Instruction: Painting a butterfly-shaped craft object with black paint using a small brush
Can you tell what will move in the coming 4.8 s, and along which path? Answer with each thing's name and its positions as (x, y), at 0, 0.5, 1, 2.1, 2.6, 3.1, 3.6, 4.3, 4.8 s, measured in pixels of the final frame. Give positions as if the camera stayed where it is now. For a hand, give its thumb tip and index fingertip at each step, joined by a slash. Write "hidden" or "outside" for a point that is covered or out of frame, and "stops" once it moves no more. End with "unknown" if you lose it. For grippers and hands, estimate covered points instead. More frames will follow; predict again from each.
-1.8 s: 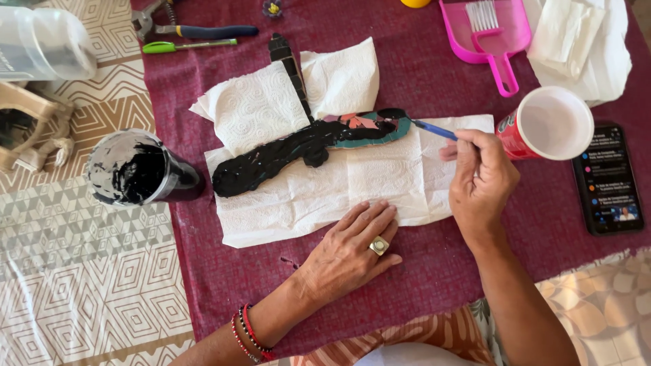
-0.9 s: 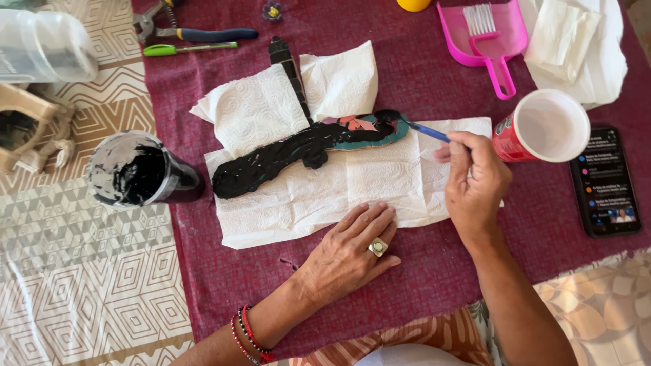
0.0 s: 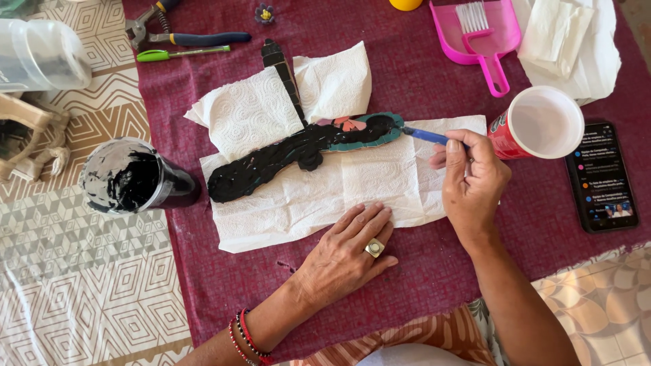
blue-handled spoon: (417, 133) (428, 127) (425, 126) (427, 124) (438, 123) (429, 124) (435, 126) (430, 127) (438, 125)
right hand: (454, 141)/(447, 136) (465, 136)/(459, 132) (460, 137)/(454, 133) (461, 136)/(455, 132) (473, 136)/(467, 130) (462, 137)/(457, 132) (472, 138)/(465, 132) (469, 138)/(460, 132) (478, 138)/(470, 130)

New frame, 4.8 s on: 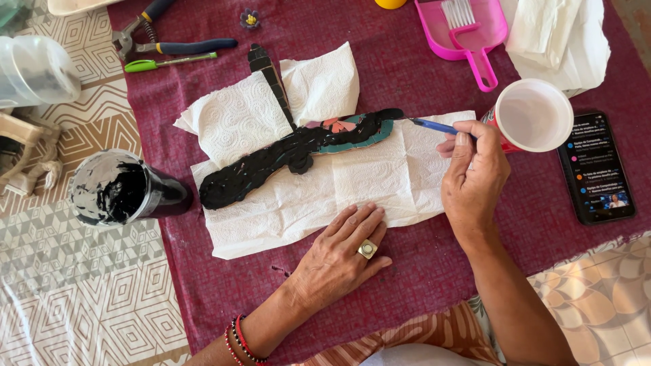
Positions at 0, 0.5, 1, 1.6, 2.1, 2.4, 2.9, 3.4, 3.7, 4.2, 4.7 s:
blue-handled spoon: (425, 123) (429, 123) (425, 127) (425, 125) (400, 141) (418, 135) (426, 125) (419, 132) (417, 136) (425, 136) (433, 129)
right hand: (466, 135)/(458, 127) (473, 135)/(462, 127) (469, 136)/(459, 129) (469, 136)/(459, 129) (436, 147)/(429, 140) (458, 138)/(450, 135) (464, 136)/(455, 129) (461, 138)/(452, 134) (458, 140)/(450, 135) (469, 139)/(460, 134) (476, 136)/(466, 129)

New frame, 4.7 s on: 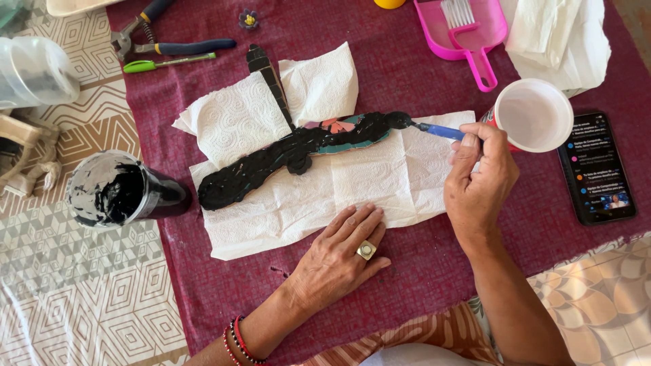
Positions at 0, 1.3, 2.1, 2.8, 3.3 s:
blue-handled spoon: (432, 129) (409, 142) (434, 125) (432, 126) (428, 125)
right hand: (475, 136)/(465, 129) (446, 145)/(439, 140) (475, 135)/(466, 126) (473, 135)/(464, 128) (470, 136)/(461, 129)

